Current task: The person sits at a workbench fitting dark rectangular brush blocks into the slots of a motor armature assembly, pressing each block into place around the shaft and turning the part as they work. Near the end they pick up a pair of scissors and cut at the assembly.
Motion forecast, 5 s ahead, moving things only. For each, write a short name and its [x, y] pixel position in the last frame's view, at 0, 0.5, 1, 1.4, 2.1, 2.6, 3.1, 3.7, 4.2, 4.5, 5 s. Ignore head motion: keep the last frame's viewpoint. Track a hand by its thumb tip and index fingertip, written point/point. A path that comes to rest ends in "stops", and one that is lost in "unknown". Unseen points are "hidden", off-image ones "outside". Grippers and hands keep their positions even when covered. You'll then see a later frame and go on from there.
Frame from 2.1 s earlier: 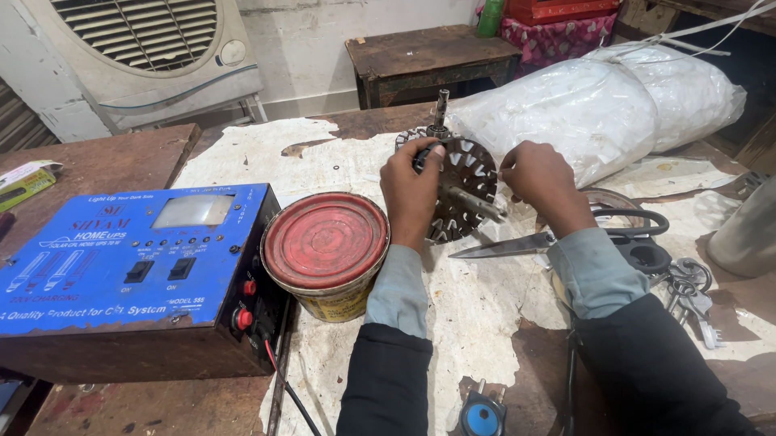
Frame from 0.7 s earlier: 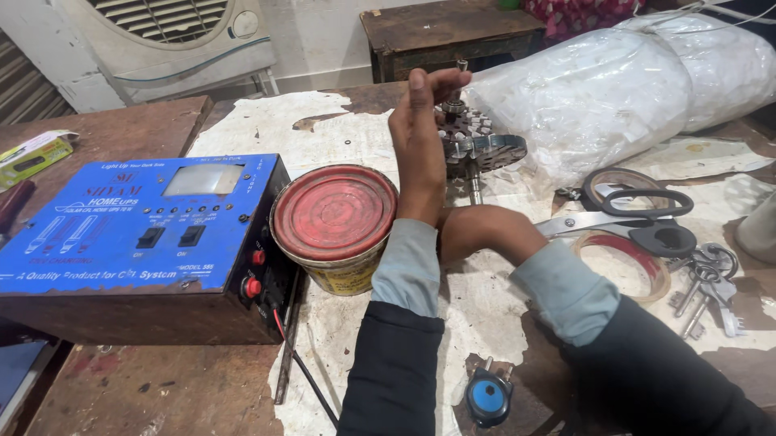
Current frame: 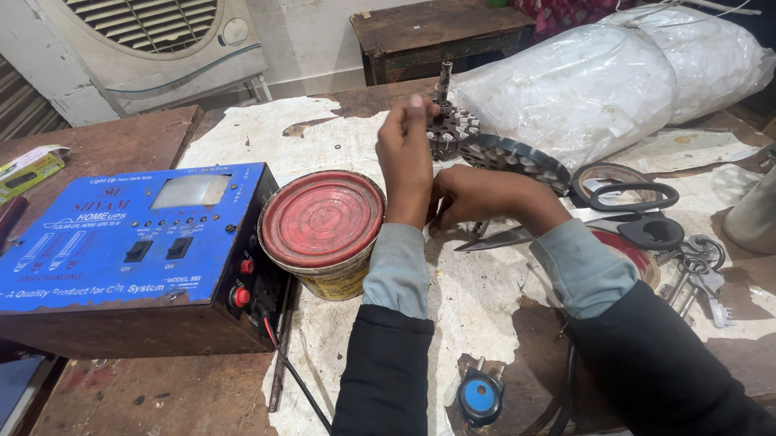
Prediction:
dark slotted motor armature with steel shaft: [514, 163] [513, 158] [486, 141] [457, 147] [461, 144] [448, 144] [442, 150] stops
small white insulation piece: hidden hidden hidden [471, 129] [509, 101] [481, 94] [467, 102] [433, 124] [433, 127] [432, 129] [444, 116]
left hand: [417, 96]/[431, 108] [516, 152]/[515, 119] [468, 134]/[468, 118] [433, 132]/[441, 105] [423, 131]/[426, 114] [443, 123]/[434, 112] [423, 120]/[416, 114] stops
right hand: [442, 233]/[430, 223] [450, 228]/[459, 235] [465, 210]/[463, 214] [483, 130]/[471, 116] [518, 99]/[523, 91] [492, 91]/[493, 88] [477, 104]/[472, 92] [446, 128]/[434, 113] [436, 139]/[431, 111] [433, 144]/[429, 116] [441, 133]/[443, 104]

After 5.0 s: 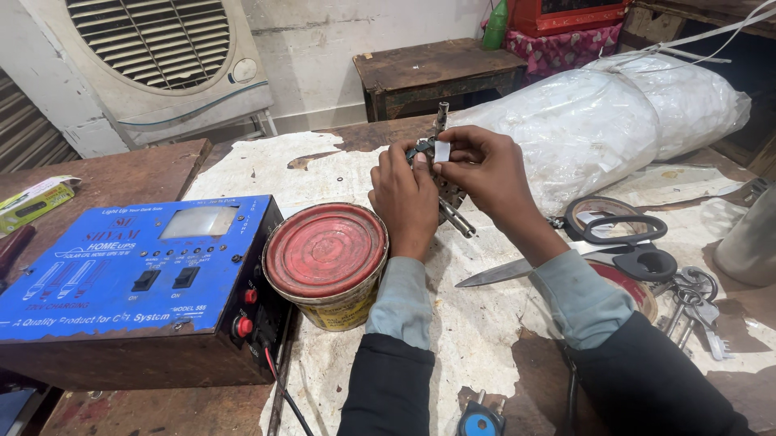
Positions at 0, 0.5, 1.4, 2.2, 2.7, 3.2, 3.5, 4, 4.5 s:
small white insulation piece: [441, 151] [439, 148] [430, 169] [443, 161] [436, 159] [439, 158] [441, 158] stops
right hand: [439, 168]/[440, 140] [444, 161]/[439, 133] [440, 164]/[441, 163] [453, 157]/[446, 153] [435, 164]/[430, 147] [447, 172]/[434, 143] [439, 172]/[435, 151] [451, 151]/[450, 147] [452, 153]/[454, 150]

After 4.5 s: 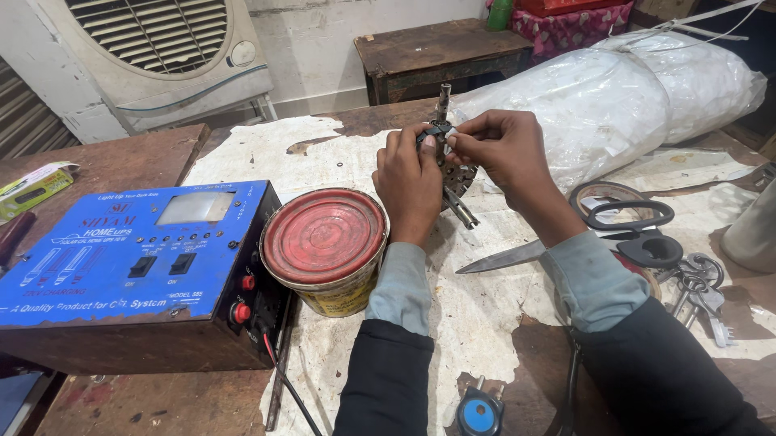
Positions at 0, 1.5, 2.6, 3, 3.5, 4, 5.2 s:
left hand: [431, 139]/[426, 130] [442, 139]/[437, 131] [451, 152]/[440, 130] [452, 143]/[438, 133] [451, 143]/[441, 132] [449, 142]/[440, 133] [451, 137]/[444, 127]
right hand: [454, 137]/[455, 134] [455, 136]/[457, 138] [461, 144]/[450, 121] [455, 142]/[454, 124] [457, 143]/[455, 125] [458, 140]/[454, 125] [467, 136]/[446, 122]

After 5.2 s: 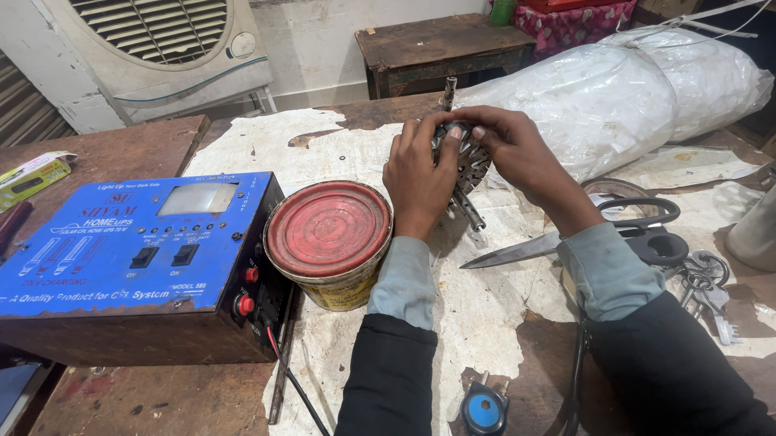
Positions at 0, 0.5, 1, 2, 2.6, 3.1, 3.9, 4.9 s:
dark slotted motor armature with steel shaft: [462, 165] [459, 166] [459, 166] [442, 158] [429, 157] [427, 162] [436, 164] [448, 170]
left hand: [456, 132]/[449, 122] [456, 134]/[444, 124] [451, 136]/[442, 124] [421, 129]/[416, 117] [407, 133]/[396, 126] [399, 132]/[391, 133] [399, 132]/[396, 132] [433, 131]/[428, 129]
right hand: [472, 132]/[451, 117] [460, 133]/[453, 118] [462, 133]/[455, 118] [458, 268]/[424, 265] [436, 255]/[426, 244] [436, 229]/[444, 229] [467, 146]/[461, 156] [462, 136]/[452, 127]

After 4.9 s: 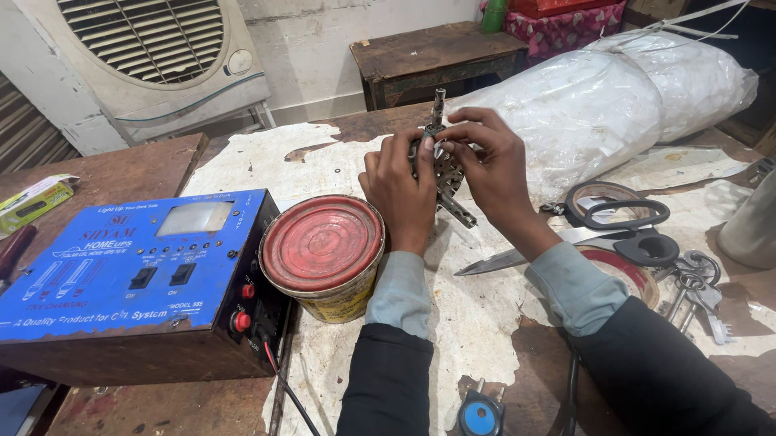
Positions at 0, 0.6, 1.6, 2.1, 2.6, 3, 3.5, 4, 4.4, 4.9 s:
small white insulation piece: [438, 145] [438, 140] [439, 149] [431, 141] [436, 145] [435, 147] [433, 148] [441, 151] [461, 146] [458, 140]
left hand: [425, 140]/[420, 139] [433, 152]/[427, 143] [437, 150]/[434, 148] [430, 148]/[425, 145] [434, 148]/[431, 144] [431, 149]/[426, 144] [431, 151]/[425, 145] [434, 159]/[433, 151] [455, 162]/[453, 139] [451, 149]/[445, 146]
right hand: [452, 145]/[442, 136] [437, 157]/[435, 130] [443, 151]/[440, 145] [447, 142]/[441, 129] [451, 146]/[436, 137] [448, 144]/[433, 135] [445, 146]/[436, 134] [451, 149]/[447, 149] [471, 139]/[468, 133] [465, 139]/[466, 135]

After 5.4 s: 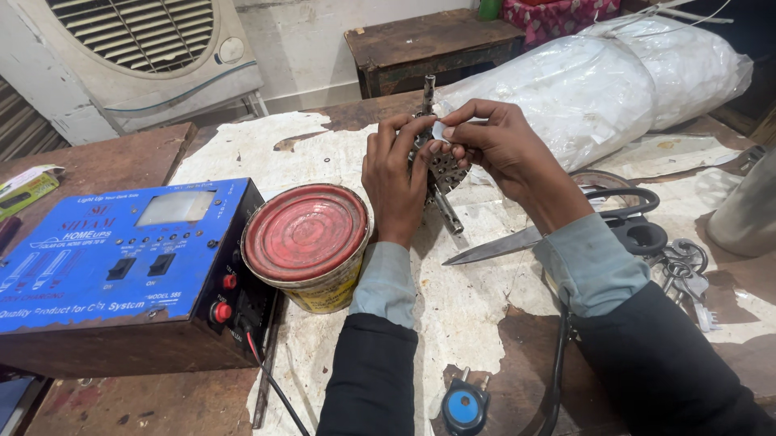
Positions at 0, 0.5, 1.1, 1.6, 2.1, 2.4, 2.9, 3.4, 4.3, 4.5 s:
small white insulation piece: [440, 131] [434, 136] [428, 139] [434, 132] [435, 141] [435, 138] [434, 137] [422, 143] [436, 133] [437, 134]
left hand: [438, 138]/[429, 119] [433, 134]/[427, 127] [429, 135]/[425, 132] [432, 132]/[428, 129] [420, 129]/[410, 131] [425, 136]/[401, 133] [415, 133]/[408, 126] [404, 133]/[399, 123] [415, 126]/[421, 119] [418, 127]/[424, 120]
right hand: [450, 132]/[446, 124] [443, 138]/[437, 136] [436, 146]/[430, 136] [441, 132]/[434, 132] [453, 134]/[454, 140] [439, 135]/[438, 139] [440, 131]/[441, 136] [427, 142]/[430, 141] [438, 133]/[444, 128] [440, 131]/[446, 128]

